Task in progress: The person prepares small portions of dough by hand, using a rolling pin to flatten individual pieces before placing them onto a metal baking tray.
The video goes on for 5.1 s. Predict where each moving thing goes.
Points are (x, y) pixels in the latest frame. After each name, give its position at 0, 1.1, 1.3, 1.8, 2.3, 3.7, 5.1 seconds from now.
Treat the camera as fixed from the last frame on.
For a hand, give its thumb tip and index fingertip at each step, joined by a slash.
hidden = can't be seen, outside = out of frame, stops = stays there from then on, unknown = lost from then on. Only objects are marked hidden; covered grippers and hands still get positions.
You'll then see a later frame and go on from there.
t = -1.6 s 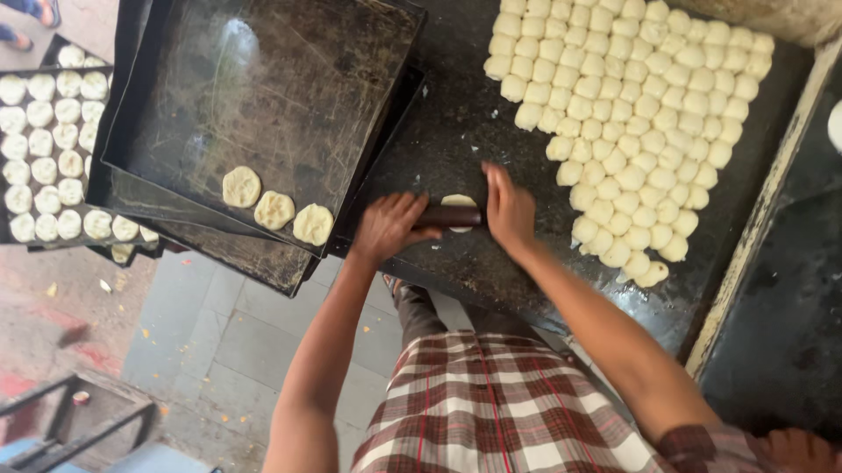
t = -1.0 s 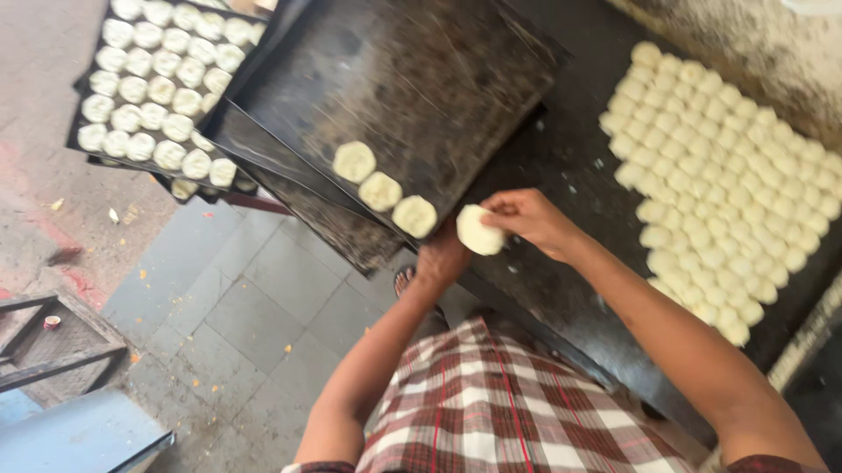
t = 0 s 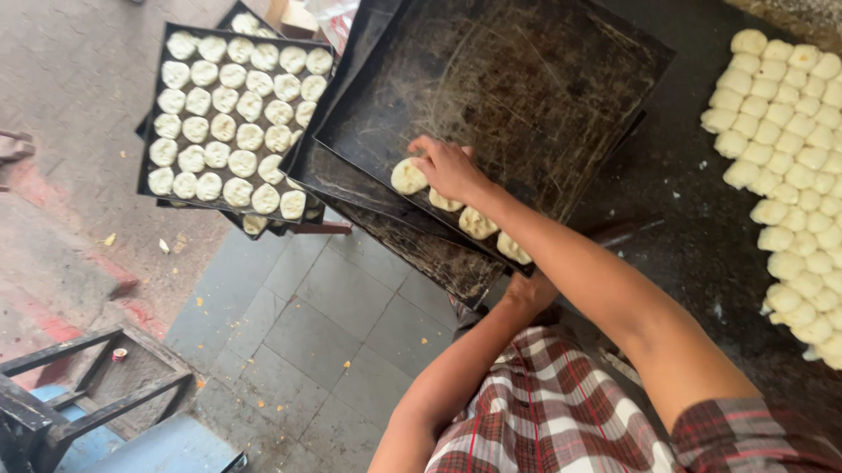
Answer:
dark wooden rolling pin: (603, 238) (589, 216) (592, 218) (602, 227) (593, 229) (573, 202) (600, 239)
pale dough piece: (741, 173) (741, 173) (741, 173) (741, 173) (741, 173) (671, 251) (652, 259)
left hand: (551, 281)/(560, 256) (570, 248)/(559, 220) (573, 247)/(564, 221) (574, 259)/(571, 227) (564, 261)/(570, 233) (551, 237)/(548, 203) (588, 260)/(576, 229)
right hand: (416, 161)/(415, 151) (591, 271)/(597, 239) (601, 293)/(600, 271) (607, 294)/(604, 258) (495, 236)/(490, 201) (671, 270)/(670, 238) (666, 251)/(678, 235)

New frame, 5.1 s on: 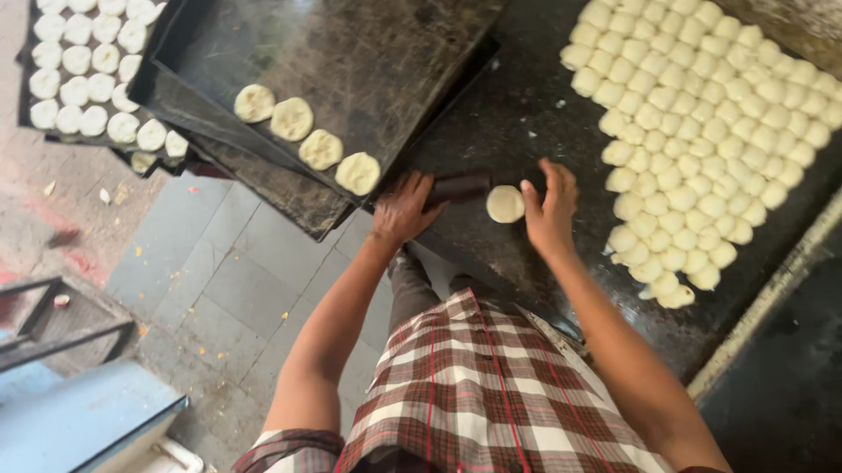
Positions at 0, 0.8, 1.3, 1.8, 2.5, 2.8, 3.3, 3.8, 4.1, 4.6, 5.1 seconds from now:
dark wooden rolling pin: (459, 185) (492, 199) (511, 208) (443, 162) (449, 141) (451, 149) (448, 152) (487, 181) (484, 198) (455, 165) (468, 171)
pale dough piece: (505, 204) (199, 75) (246, 83) (221, 82) stops
pale dough piece: (614, 124) (614, 124) (614, 124) (590, 80) (545, 155) (532, 185) (494, 179) (500, 185) (500, 185) (514, 196) (405, 139)
left hand: (449, 208)/(435, 177) (459, 216)/(462, 185) (434, 213)/(466, 204) (423, 191)/(409, 162) (441, 176)/(419, 152) (444, 179)/(422, 154) (441, 183)/(418, 151) (478, 197)/(470, 157) (471, 213)/(468, 171) (448, 189)/(428, 161) (455, 198)/(446, 163)
right hand: (517, 194)/(529, 178) (202, 92)/(201, 91) (230, 99)/(224, 82) (566, 111)/(592, 87) (546, 165)/(539, 141) (521, 204)/(547, 163) (476, 207)/(492, 158) (524, 152)/(523, 143) (522, 179)/(521, 164) (517, 194)/(516, 184) (406, 142)/(402, 128)

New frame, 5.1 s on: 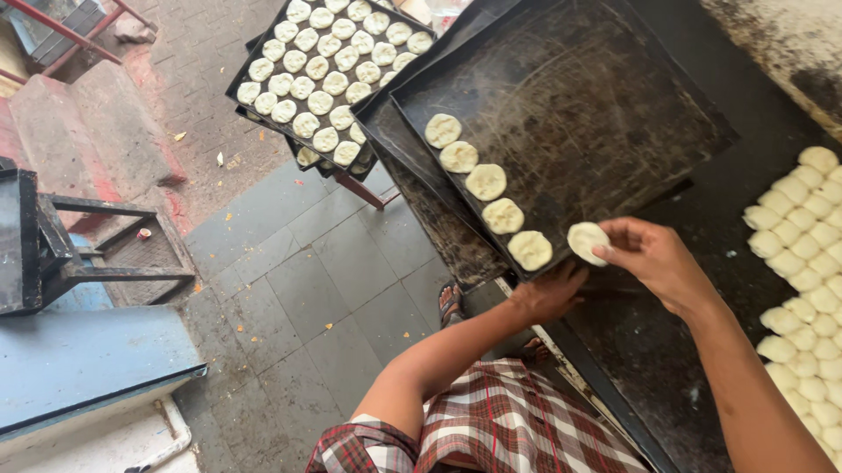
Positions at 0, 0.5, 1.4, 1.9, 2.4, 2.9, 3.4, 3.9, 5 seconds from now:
dark wooden rolling pin: (605, 284) (603, 283) (598, 280) (590, 261) (589, 257) (596, 269) (615, 321) (594, 281) (594, 294)
pale dough piece: (588, 243) (433, 103) (412, 100) stops
pale dough piece: hidden hidden hidden (667, 329) (648, 317) (625, 317) (620, 338) (628, 329) (555, 234)
left hand: (581, 302)/(586, 268) (552, 290)/(587, 279) (571, 297)/(575, 267) (569, 281)/(563, 251) (567, 281)/(557, 251) (578, 291)/(573, 254) (597, 332)/(598, 290) (585, 299)/(562, 272) (572, 310)/(569, 277)
right hand: (597, 250)/(592, 234) (444, 119)/(437, 108) (756, 349)/(787, 342) (675, 351)/(694, 324) (648, 337)/(662, 309) (606, 340)/(646, 306) (671, 317)/(670, 310) (635, 326)/(646, 321) (715, 300)/(751, 290)

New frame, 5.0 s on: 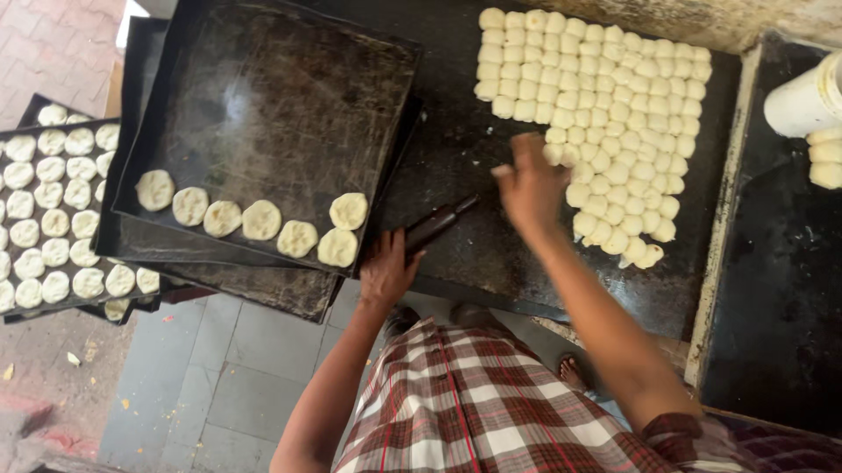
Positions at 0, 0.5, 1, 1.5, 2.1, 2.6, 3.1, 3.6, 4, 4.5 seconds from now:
dark wooden rolling pin: (428, 229) (413, 217) (410, 212) (409, 214) (460, 230) (421, 223) (432, 233) (422, 226) (424, 211) (428, 207)
pale dough piece: (553, 154) (491, 221) (480, 222) (464, 221) (474, 250) (473, 242) (279, 207) (286, 200) stops
left hand: (421, 254)/(400, 230) (411, 235)/(384, 223) (408, 234)/(379, 214) (412, 235)/(380, 218) (457, 241)/(431, 211) (420, 241)/(392, 229) (418, 256)/(407, 233) (418, 251)/(401, 230) (416, 236)/(396, 215) (417, 239)/(401, 213)
right hand: (501, 172)/(518, 147) (502, 237)/(508, 204) (484, 235)/(478, 207) (455, 248)/(461, 204) (490, 195)/(488, 191) (465, 239)/(465, 231) (293, 217)/(295, 213) (437, 189)/(437, 178) (481, 238)/(475, 222) (516, 261)/(496, 252)

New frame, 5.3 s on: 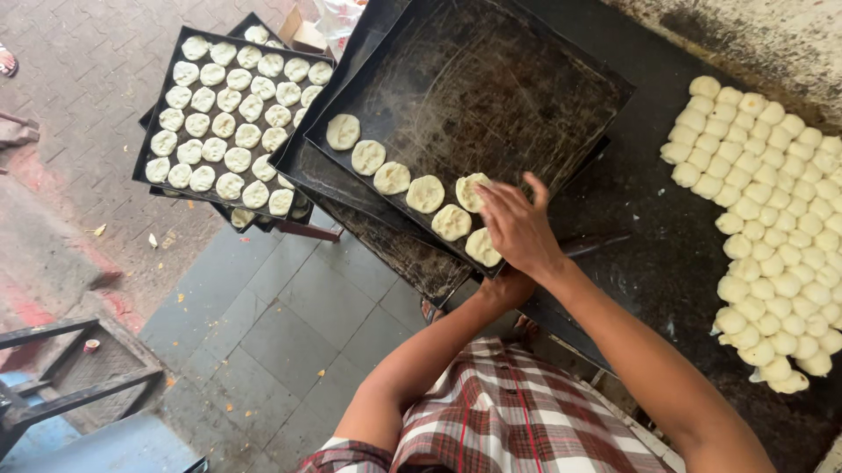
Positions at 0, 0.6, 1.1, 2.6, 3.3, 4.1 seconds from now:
dark wooden rolling pin: (571, 248) (549, 236) (541, 227) (546, 215) (548, 218) (584, 264)
pale dough piece: hidden hidden (612, 266) (604, 252) (593, 235) (594, 275)
left hand: (537, 269)/(541, 251) (530, 257)/(522, 229) (528, 250)/(513, 226) (530, 242)/(515, 214) (533, 242)/(517, 217) (574, 277)/(558, 241)
right hand: (476, 209)/(470, 183) (668, 242)/(679, 229) (611, 278)/(608, 257) (614, 263)/(606, 249) (608, 248)/(595, 226) (631, 238)/(625, 235)

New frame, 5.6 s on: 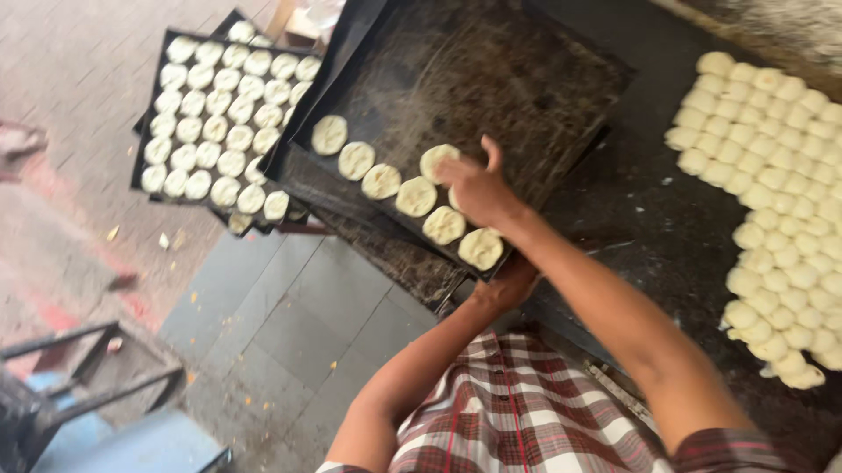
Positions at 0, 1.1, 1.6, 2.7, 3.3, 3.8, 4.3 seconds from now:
dark wooden rolling pin: (566, 254) (574, 224) (579, 235) hidden (580, 238) (558, 232) (572, 223)
pale dough piece: (441, 163) (450, 146) stops
pale dough piece: hidden (644, 231) (644, 269) (574, 257) (415, 128) stops
pale dough piece: hidden hidden hidden hidden hidden (758, 291) (662, 262)
left hand: (541, 278)/(537, 246) (563, 253)/(540, 229) (577, 249)/(552, 222) (546, 257)/(532, 234) (545, 266)/(546, 247) (542, 252)/(529, 225) (560, 245)/(542, 218)
right hand: (458, 177)/(439, 167) (651, 254)/(644, 229) (613, 297)/(638, 257) (580, 252)/(573, 245) (432, 144)/(411, 137) (728, 291)/(750, 279) (656, 280)/(677, 252)

